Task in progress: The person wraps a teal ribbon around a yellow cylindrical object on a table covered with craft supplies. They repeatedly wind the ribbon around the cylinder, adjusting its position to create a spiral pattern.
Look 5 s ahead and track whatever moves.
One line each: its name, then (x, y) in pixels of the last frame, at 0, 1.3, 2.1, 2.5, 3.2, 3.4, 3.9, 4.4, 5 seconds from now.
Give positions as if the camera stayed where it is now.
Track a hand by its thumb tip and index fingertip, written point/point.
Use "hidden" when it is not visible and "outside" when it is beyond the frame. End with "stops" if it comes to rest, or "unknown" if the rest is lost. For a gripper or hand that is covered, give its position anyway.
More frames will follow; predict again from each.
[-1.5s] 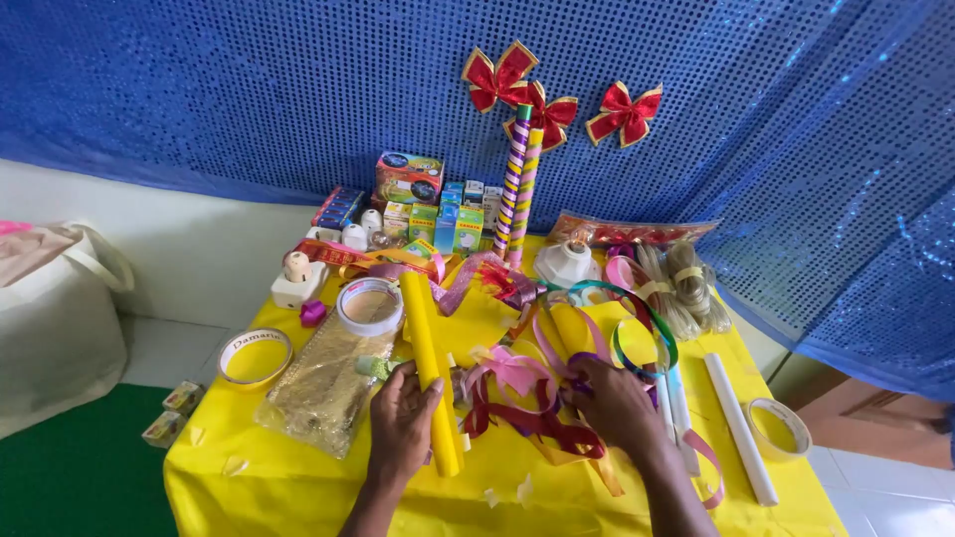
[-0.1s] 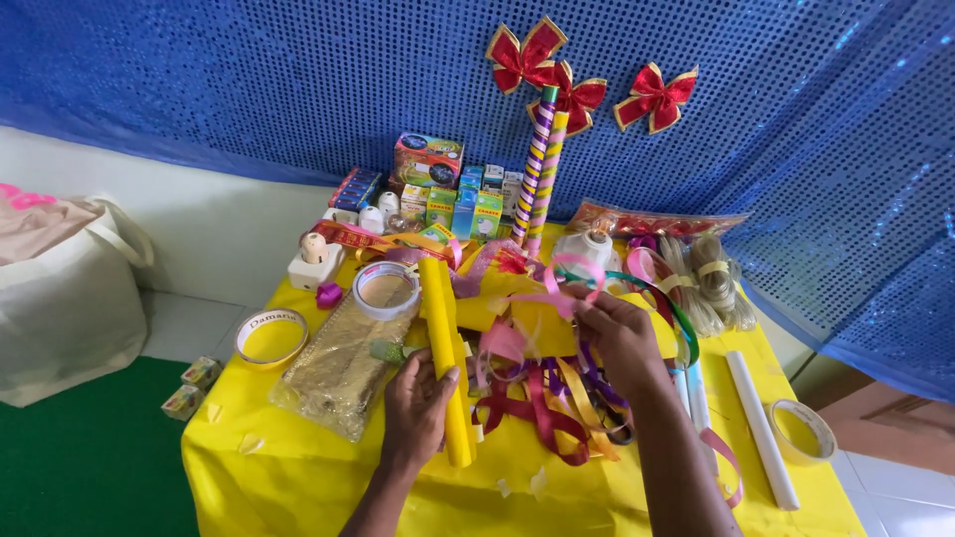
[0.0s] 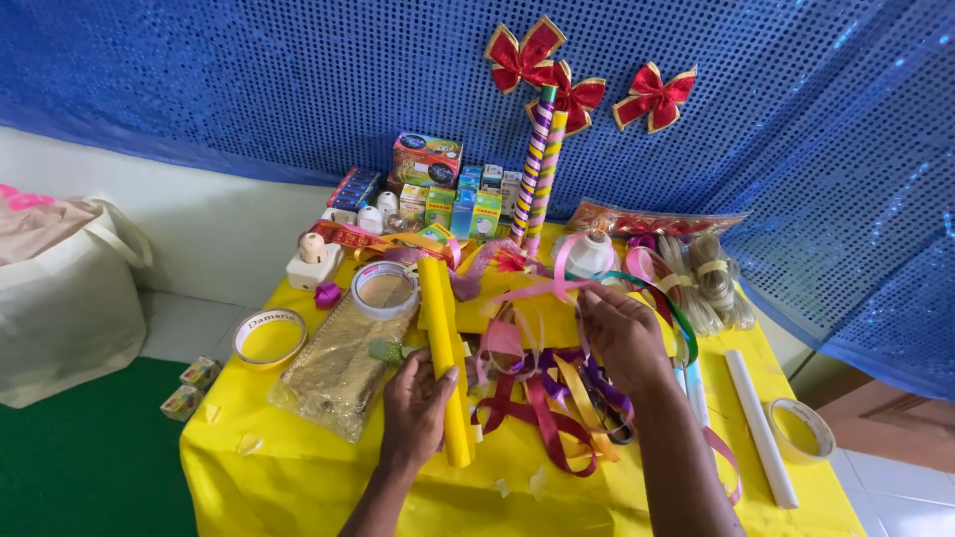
yellow paper tube: (446, 361) (446, 360) (445, 360) (435, 357) (407, 355) (402, 355) (409, 357) (415, 361) (416, 360)
light pink satin ribbon: (552, 283) (527, 275) (536, 304) stops
glittery mauve ribbon: (477, 267) (477, 267) (477, 267) (477, 267) (477, 267) (477, 267) (477, 267) (449, 265) (523, 218)
yellow paper scrap: (548, 324) (542, 302) (539, 328) (546, 314) (554, 348) stops
left hand: (455, 372)/(453, 356) (456, 371)/(453, 354) (456, 372)/(452, 355) (444, 369)/(443, 352) (412, 362)/(413, 351) (406, 362)/(409, 351) (415, 364)/(415, 352) (422, 369)/(423, 356) (424, 363)/(425, 350)
right hand: (589, 297)/(574, 291) (600, 295)/(585, 268) (565, 357)/(563, 339) (577, 327)/(563, 292) (548, 401)/(540, 388) (491, 430)/(487, 376) (490, 340)/(491, 332) (454, 283)/(462, 289) (603, 172)/(589, 185)

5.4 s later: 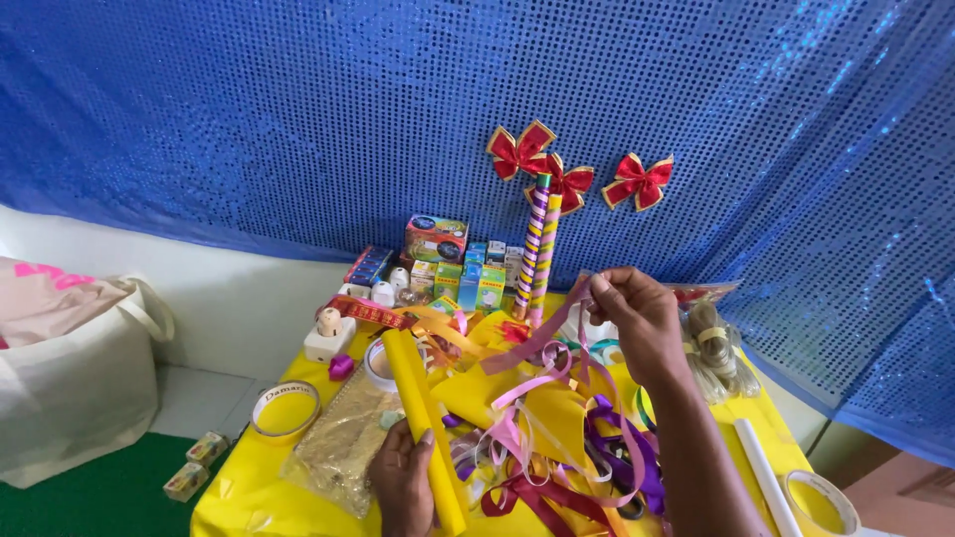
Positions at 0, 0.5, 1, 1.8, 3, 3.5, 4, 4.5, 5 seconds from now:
yellow paper tube: (424, 430) (424, 429) (419, 431) (418, 431) (445, 436) (430, 431) stops
teal ribbon: (606, 348) (606, 348) (606, 348) (606, 348) (606, 348) (606, 348) (606, 348) (606, 348) (649, 337)
glittery mauve ribbon: (549, 331) (567, 369) (563, 451) (600, 463) stops
light orange ribbon: (446, 331) (446, 331) (446, 331) (438, 409) (492, 372) stops
left hand: (432, 435)/(431, 422) (429, 432)/(427, 422) (424, 435)/(426, 424) (421, 435)/(425, 422) (451, 444)/(454, 424) (432, 439)/(435, 433) (433, 441)/(438, 428) (437, 444)/(440, 429) (439, 443)/(445, 423)
right hand: (597, 283)/(589, 288) (613, 340)/(604, 352) (603, 426)/(592, 417) (487, 438)/(482, 440) (486, 461)/(485, 460) (500, 463)/(494, 467) (590, 418)/(591, 402) (643, 430)/(642, 417) (652, 370)/(650, 351)

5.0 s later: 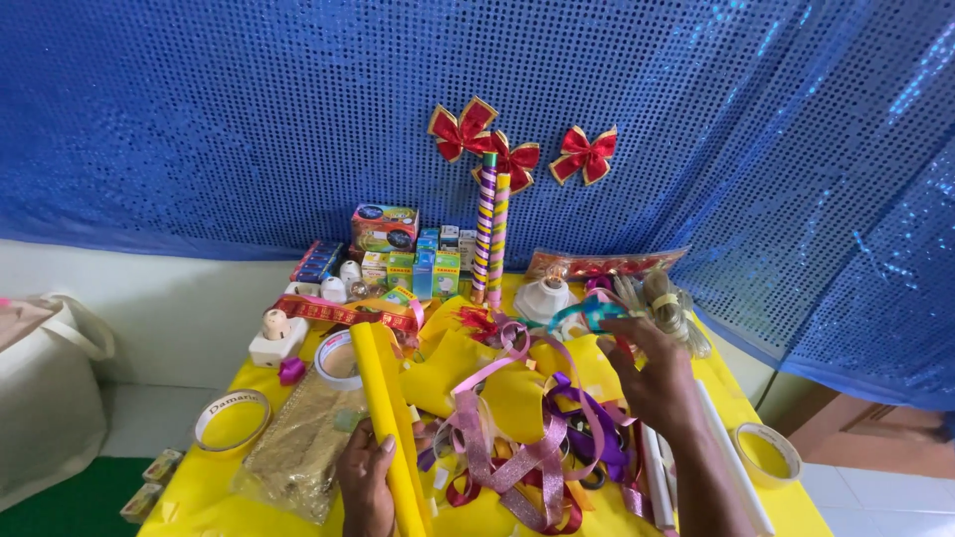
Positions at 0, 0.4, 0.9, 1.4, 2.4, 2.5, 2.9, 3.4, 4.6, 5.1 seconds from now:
yellow paper tube: (389, 430) (394, 430) (397, 435) (406, 434) (408, 427) (416, 428) (432, 421) (431, 420) (403, 426) (441, 427)
teal ribbon: (592, 312) (538, 378) (507, 373) (454, 423) (446, 444) (471, 399) (484, 386) (495, 395) (535, 381) (525, 397)
left hand: (394, 438)/(401, 417) (396, 435)/(403, 414) (396, 442)/(412, 413) (405, 443)/(415, 427) (393, 418)/(435, 389) (404, 424)/(447, 396) (414, 428)/(456, 395) (419, 433)/(456, 394) (406, 433)/(413, 424) (453, 440)/(455, 429)
right hand: (601, 343)/(599, 324) (564, 408)/(560, 411) (479, 446)/(471, 452) (453, 447)/(437, 438) (454, 441)/(451, 417) (454, 438)/(449, 410) (448, 445)/(439, 444) (456, 447)/(453, 455) (548, 417)/(536, 386) (512, 438)/(502, 423)

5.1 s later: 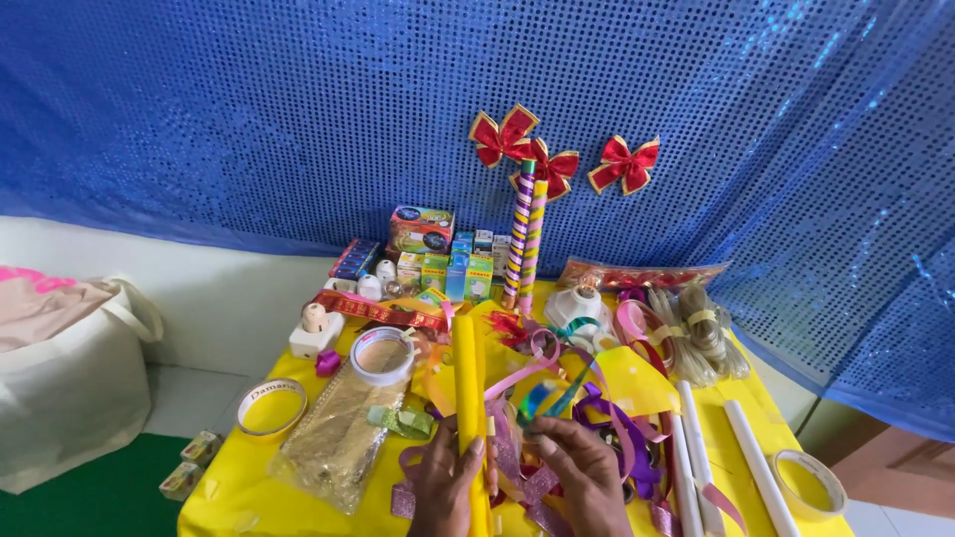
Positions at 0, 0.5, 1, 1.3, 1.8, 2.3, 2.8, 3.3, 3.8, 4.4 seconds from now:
yellow paper tube: (472, 427) (467, 427) (447, 428) (397, 421) (376, 421) (449, 417) (488, 422) (493, 420) (481, 423) (503, 419)
teal ribbon: (555, 403) (538, 413) (510, 450) (490, 474) (497, 514) (541, 478) (532, 463) (571, 423) (611, 421) (588, 412)
left hand: (483, 440)/(484, 429) (508, 474)/(486, 423) (496, 469)/(474, 434) (447, 480)/(426, 425) (420, 444)/(405, 411) (495, 439)/(479, 414) (523, 455)/(510, 430) (482, 420)/(512, 417) (479, 414)/(502, 419) (502, 420)/(511, 412)
right hand: (542, 443)/(532, 426) (528, 453)/(519, 438) (521, 461)/(501, 445) (517, 459)/(498, 451) (508, 487)/(492, 462) (584, 442)/(582, 409) (542, 447)/(523, 440) (547, 444)/(551, 443) (600, 436)/(645, 405) (560, 442)/(572, 422)

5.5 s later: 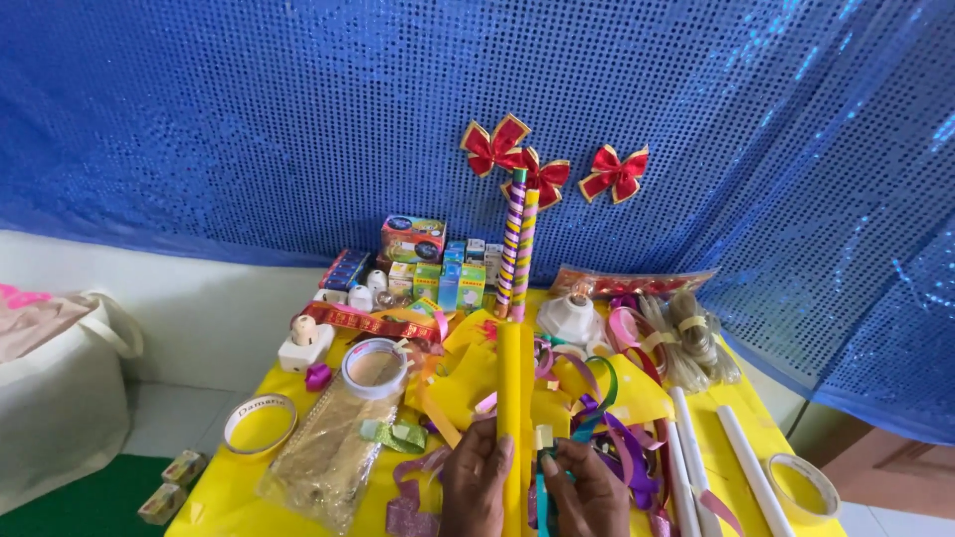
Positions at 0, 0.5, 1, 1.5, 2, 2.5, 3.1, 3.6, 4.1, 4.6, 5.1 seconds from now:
yellow paper tube: (512, 431) (506, 444) (504, 440) (502, 444) (485, 437) (479, 430) (466, 417) (470, 418) (471, 425) (470, 433) (471, 446)
teal ribbon: (583, 430) (590, 439) (586, 443) (591, 444) (592, 443) (595, 444) (558, 453) (532, 421) (602, 410) stops
left hand: (510, 436)/(516, 424) (509, 445)/(509, 428) (514, 452)/(505, 436) (513, 458)/(503, 443) (502, 451)/(499, 429) (487, 444)/(489, 426) (453, 428)/(479, 423) (463, 423)/(472, 415) (489, 437)/(481, 425) (483, 456)/(466, 412) (487, 458)/(460, 419)
right hand: (544, 461)/(546, 448) (548, 466)/(556, 467) (541, 473)/(540, 476) (545, 476)/(546, 479) (545, 475)/(545, 480) (546, 477)/(544, 481) (522, 440)/(530, 405) (541, 433)/(562, 396) (520, 491)/(511, 459) (514, 488)/(514, 468) (504, 506)/(518, 472)

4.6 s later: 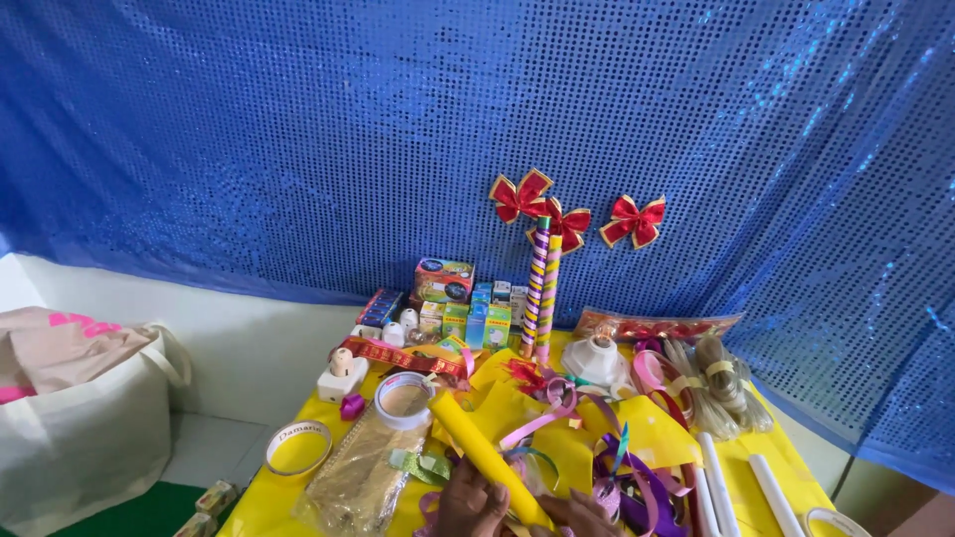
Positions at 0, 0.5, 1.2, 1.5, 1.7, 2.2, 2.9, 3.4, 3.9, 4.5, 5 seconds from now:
yellow paper tube: (491, 464) (492, 473) (493, 466) (481, 466) (487, 470) (483, 466) (474, 447) (463, 386) (421, 408) (463, 421) (450, 427)
teal ribbon: (619, 447) (619, 447) (619, 447) (619, 447) (619, 447) (619, 447) (619, 447) (619, 447) (555, 483) (564, 435) (580, 462)
left hand: (504, 487)/(488, 444) (507, 487)/(482, 449) (485, 468)/(465, 435) (477, 478)/(452, 432) (478, 480)/(457, 433) (525, 490)/(483, 432) (523, 472)/(481, 437) (497, 422)/(482, 390) (446, 431)/(420, 392) (475, 441)/(474, 414) (474, 439)/(466, 414)
right hand: (534, 521)/(533, 502) (522, 532)/(536, 500) (565, 511)/(593, 466) (554, 510)/(581, 472) (561, 513)/(576, 482) (560, 512)/(567, 492) (546, 510)/(550, 490) (608, 494)/(606, 476) (557, 520)/(544, 502) (582, 462)/(580, 456) (531, 510)/(532, 506)

